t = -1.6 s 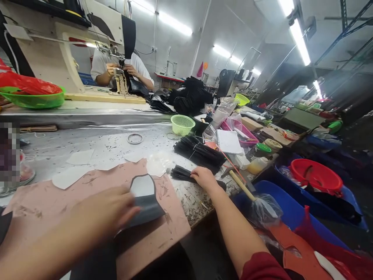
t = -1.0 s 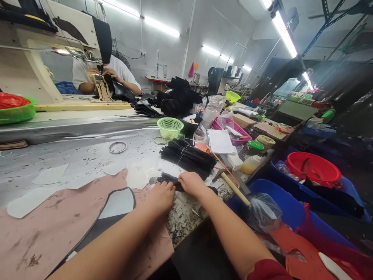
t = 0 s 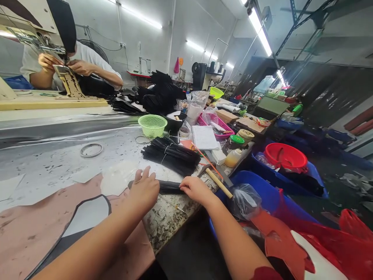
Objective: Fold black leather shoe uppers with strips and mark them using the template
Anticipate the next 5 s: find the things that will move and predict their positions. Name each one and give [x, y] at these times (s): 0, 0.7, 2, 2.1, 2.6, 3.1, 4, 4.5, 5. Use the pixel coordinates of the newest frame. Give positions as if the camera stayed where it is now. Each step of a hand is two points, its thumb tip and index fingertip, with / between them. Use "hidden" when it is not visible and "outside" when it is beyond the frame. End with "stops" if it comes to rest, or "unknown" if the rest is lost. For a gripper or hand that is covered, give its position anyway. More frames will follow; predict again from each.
black zipper strip: hidden hidden [168, 173] [168, 170] [163, 184] [75, 247] [98, 253] [103, 259] outside
black zipper strip: hidden hidden [164, 167] [166, 166] [173, 185] [202, 155] [170, 202] stops
small bunch of black zipper strips: [168, 187] [164, 187] [166, 203] stops
left hand: [154, 187]/[157, 190] [174, 202]/[174, 192] [177, 194]/[179, 181] [173, 189]/[177, 180] [168, 187]/[169, 195] [86, 219]/[90, 200] outside/[101, 230] outside [89, 279]/[95, 268]
right hand: [181, 188]/[179, 190] [181, 183]/[180, 184] [179, 178]/[184, 178] [178, 179]/[184, 180] [184, 181]/[183, 182] [213, 163]/[213, 163] [111, 225]/[121, 227] [132, 223]/[141, 228] [98, 277]/outside

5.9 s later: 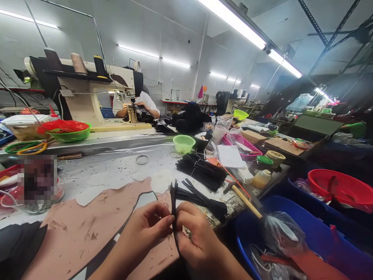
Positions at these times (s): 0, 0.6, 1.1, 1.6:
left hand: [176, 215]/[169, 223] [170, 223]/[169, 225] [168, 223]/[169, 222] [167, 206]/[169, 207]
right hand: [180, 234]/[183, 239] [180, 238]/[177, 239] [182, 226]/[187, 230] [183, 216]/[180, 214]

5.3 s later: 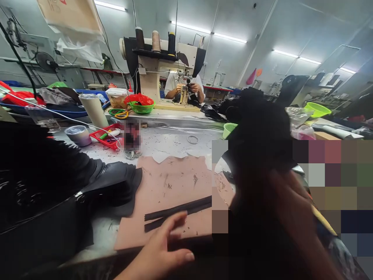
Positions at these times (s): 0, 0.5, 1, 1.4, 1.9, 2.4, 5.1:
black leather shoe upper: hidden hidden [220, 198] [187, 189] [183, 192] [215, 170] [186, 202]
left hand: [188, 252]/[184, 217] [185, 221]/[188, 207] [202, 227]/[203, 204] [180, 194]/[176, 189] [180, 196]/[178, 186] [171, 186]/[164, 165] [161, 216]/[153, 215]

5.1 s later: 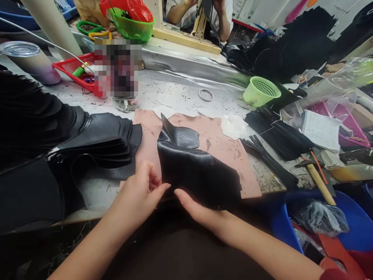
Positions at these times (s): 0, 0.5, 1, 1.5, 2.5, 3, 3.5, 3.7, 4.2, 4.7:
black leather shoe upper: [192, 167] [188, 166] [188, 165] [187, 165] [189, 163] [191, 163] [189, 164] [187, 163] stops
black zipper strip: [201, 191] [201, 191] [201, 191] [200, 191] [195, 195] [193, 196] [199, 193] stops
left hand: [166, 183]/[155, 182] [166, 186]/[170, 186] [168, 187]/[170, 187] [158, 213]/[166, 209] [158, 209]/[160, 206] [167, 182]/[167, 181] [165, 181]/[170, 181] [164, 181]/[169, 182] [165, 181]/[169, 182] [153, 198]/[162, 195]

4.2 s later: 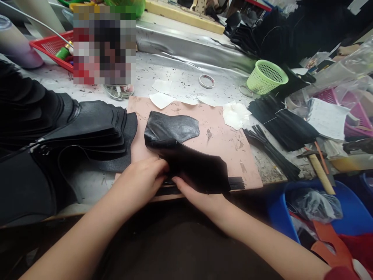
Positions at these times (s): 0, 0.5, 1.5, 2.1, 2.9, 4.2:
left hand: [161, 173]/[166, 174] [149, 192]/[158, 188] [154, 216]/[161, 207] [157, 211]/[165, 201] [172, 198]/[175, 183] [179, 197]/[185, 183]
right hand: [175, 177]/[175, 169] [176, 177]/[174, 173] [176, 176]/[176, 170] [187, 178]/[186, 172] [188, 183]/[187, 183] [207, 187]/[205, 170]

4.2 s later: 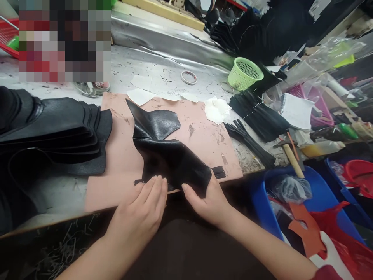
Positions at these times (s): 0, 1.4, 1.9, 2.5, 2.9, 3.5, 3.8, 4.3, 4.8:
black leather shoe upper: [167, 154] [154, 158] [147, 161] [149, 164] [147, 164] [148, 160] [146, 158] [150, 152] [149, 153]
black zipper strip: [180, 180] [115, 204] [112, 210] [117, 210] [116, 212] [118, 204] [119, 202] [124, 191] [125, 188]
left hand: [159, 197]/[166, 182] [136, 192]/[141, 180] [139, 194]/[139, 189] [145, 198]/[137, 178] [146, 196]/[140, 178] [150, 195]/[142, 182] [154, 193]/[146, 209] [154, 186]/[152, 193] [155, 181]/[149, 169]
right hand: [187, 184]/[185, 167] [170, 198]/[160, 180] [165, 193]/[156, 184] [165, 197]/[156, 187] [165, 195]/[154, 183] [162, 197]/[150, 173] [163, 195]/[150, 172] [166, 189]/[158, 163] [167, 194]/[168, 186]

